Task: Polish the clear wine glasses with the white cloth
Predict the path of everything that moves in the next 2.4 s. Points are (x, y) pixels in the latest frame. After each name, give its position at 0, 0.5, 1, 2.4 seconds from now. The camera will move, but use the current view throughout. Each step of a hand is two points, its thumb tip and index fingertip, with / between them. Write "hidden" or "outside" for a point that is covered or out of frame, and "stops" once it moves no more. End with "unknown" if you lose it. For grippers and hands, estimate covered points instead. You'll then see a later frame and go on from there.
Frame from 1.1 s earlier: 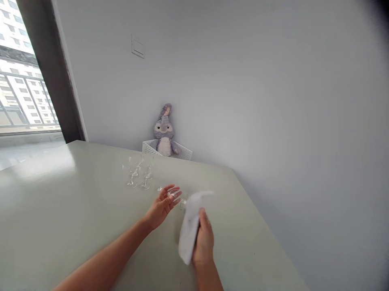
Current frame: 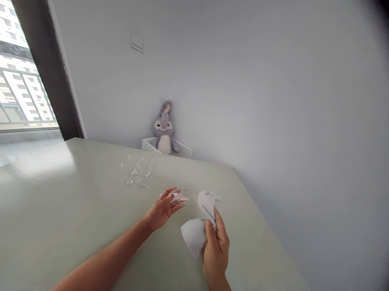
clear wine glass: (179, 196) (175, 198) (178, 203) (184, 215)
white cloth: (201, 223) (187, 206) (188, 213) (191, 225)
left hand: (172, 194)/(176, 190) (176, 199)/(178, 191) (183, 211)/(186, 199) (185, 222)/(185, 213)
right hand: (206, 219)/(209, 205) (185, 210)/(184, 206) (189, 212)/(179, 211) (194, 221)/(187, 227)

